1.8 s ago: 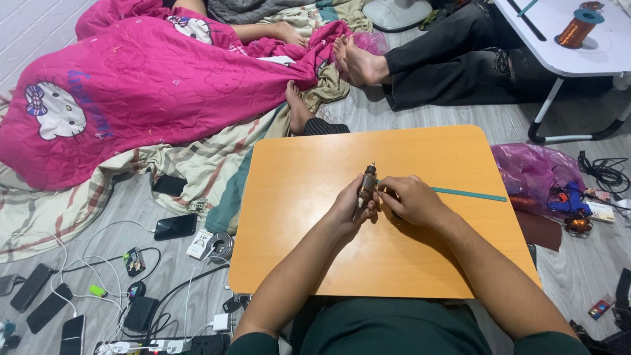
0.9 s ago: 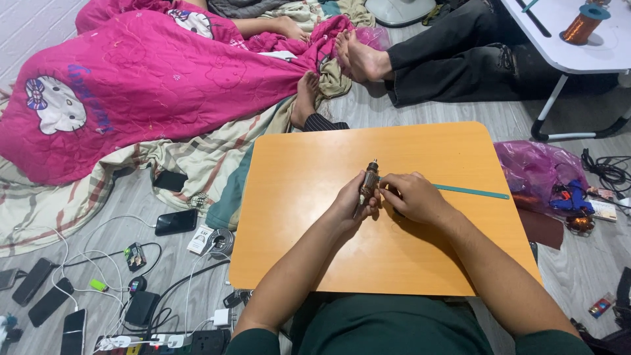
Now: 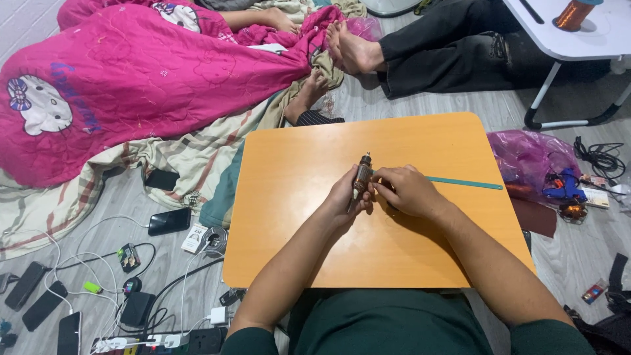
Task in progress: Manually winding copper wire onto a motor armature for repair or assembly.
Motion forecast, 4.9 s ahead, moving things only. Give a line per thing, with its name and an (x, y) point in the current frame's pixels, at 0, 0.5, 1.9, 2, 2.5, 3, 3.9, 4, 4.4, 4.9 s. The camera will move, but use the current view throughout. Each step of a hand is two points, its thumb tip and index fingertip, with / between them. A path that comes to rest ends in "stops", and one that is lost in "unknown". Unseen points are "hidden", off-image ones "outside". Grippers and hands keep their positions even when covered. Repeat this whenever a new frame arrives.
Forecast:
motor armature with copper windings: (362, 177) (361, 171) (359, 167) (360, 167) (356, 167) (359, 166) (352, 166) (350, 166) (353, 170) (348, 174)
left hand: (353, 163)/(368, 176) (350, 155)/(366, 172) (345, 156)/(368, 163) (346, 159)/(367, 167) (353, 158)/(366, 154) (345, 156)/(361, 167) (341, 153)/(360, 158) (341, 151)/(361, 152) (340, 153)/(367, 159) (348, 161)/(360, 164)
right hand: (377, 186)/(376, 183) (375, 182)/(372, 180) (379, 175)/(375, 174) (379, 177)/(377, 173) (380, 178)/(378, 174) (380, 176)/(377, 173) (381, 175)/(373, 169) (380, 176)/(373, 170) stops

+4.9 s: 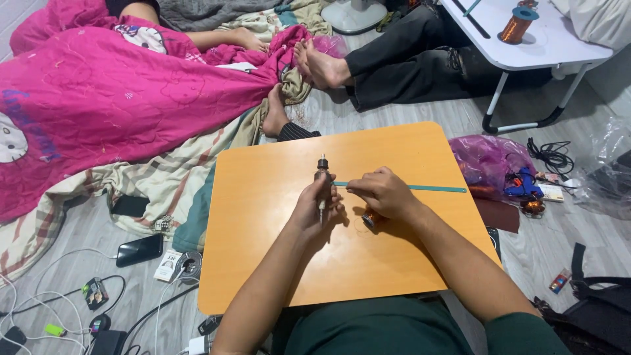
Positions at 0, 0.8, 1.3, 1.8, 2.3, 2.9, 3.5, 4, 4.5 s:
left hand: (321, 173)/(334, 176) (325, 176)/(327, 173) (325, 177)/(325, 172) (325, 178)/(334, 172) (324, 175)/(332, 170) (321, 176)/(332, 173) (333, 184)/(333, 176) (325, 177)/(338, 179) (320, 179)/(334, 177)

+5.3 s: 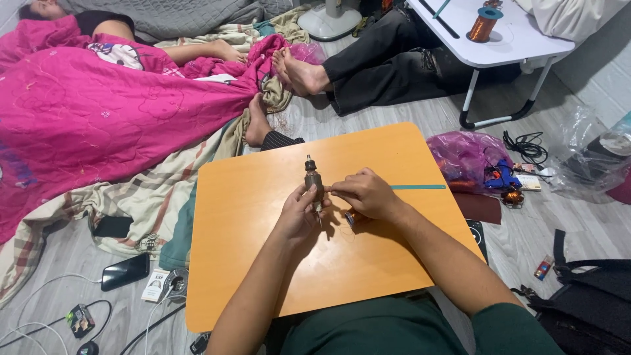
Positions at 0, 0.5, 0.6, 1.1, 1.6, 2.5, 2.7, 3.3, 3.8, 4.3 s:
spool of copper wire: (355, 217) (355, 217) (355, 217) (368, 226) stops

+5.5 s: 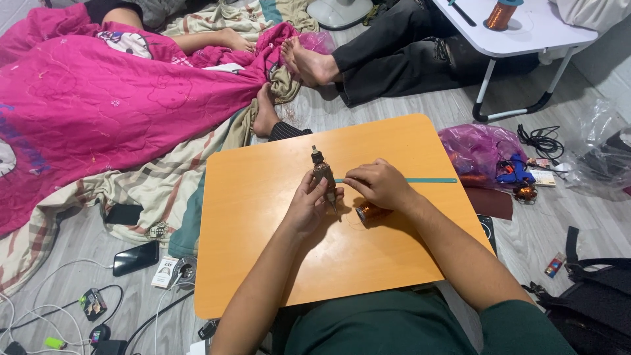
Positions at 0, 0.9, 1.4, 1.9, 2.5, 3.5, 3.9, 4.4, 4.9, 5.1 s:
left hand: (325, 178)/(325, 171) (324, 179)/(330, 170) (324, 180)/(328, 170) (317, 177)/(324, 167) (319, 177)/(324, 168) (316, 176)/(327, 172) stops

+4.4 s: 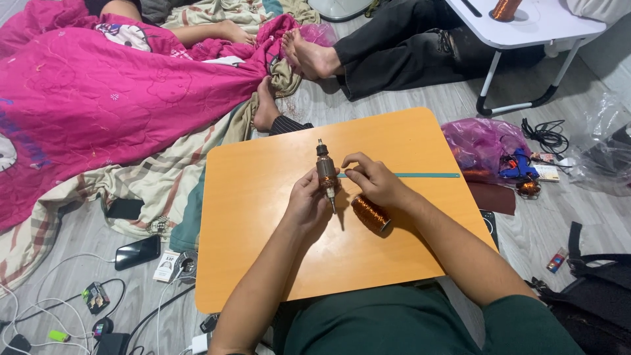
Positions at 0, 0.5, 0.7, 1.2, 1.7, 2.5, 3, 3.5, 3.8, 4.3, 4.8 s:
right hand: (349, 173)/(341, 166) (352, 174)/(337, 169) (352, 173)/(337, 169) (348, 177)/(338, 176) (348, 184)/(344, 181) (345, 184)/(348, 188) (345, 183)/(347, 183) (345, 179)/(338, 163) (343, 179)/(338, 169) (344, 179)/(351, 176) (344, 178)/(351, 178)

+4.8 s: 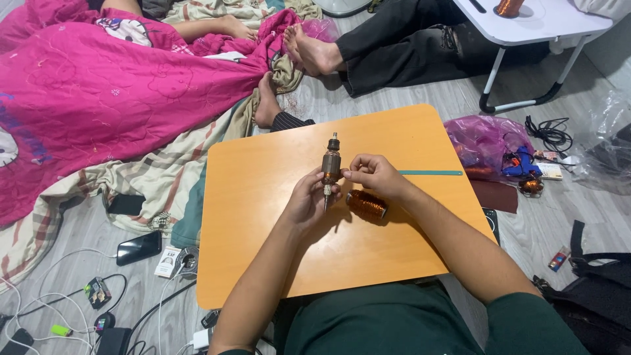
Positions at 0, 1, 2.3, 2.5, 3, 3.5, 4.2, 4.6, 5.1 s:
motor armature with copper windings: (331, 166) (332, 169) (326, 167) (323, 168) (322, 166) (317, 165) (335, 171) (345, 163) (351, 158)
left hand: (321, 173)/(331, 164) (315, 168)/(334, 166) (313, 167)/(339, 163) (308, 168)/(338, 169) (313, 163)/(341, 171) (304, 162)/(341, 155) (322, 170)/(339, 164) (324, 187)/(317, 166) (291, 163)/(283, 173)
right hand: (345, 175)/(352, 175) (342, 180)/(347, 178) (339, 180)/(341, 174) (336, 181)/(339, 173) (344, 173)/(343, 164) (342, 186)/(329, 182) (328, 185)/(340, 194) (342, 178)/(342, 181) (344, 165)/(360, 183)

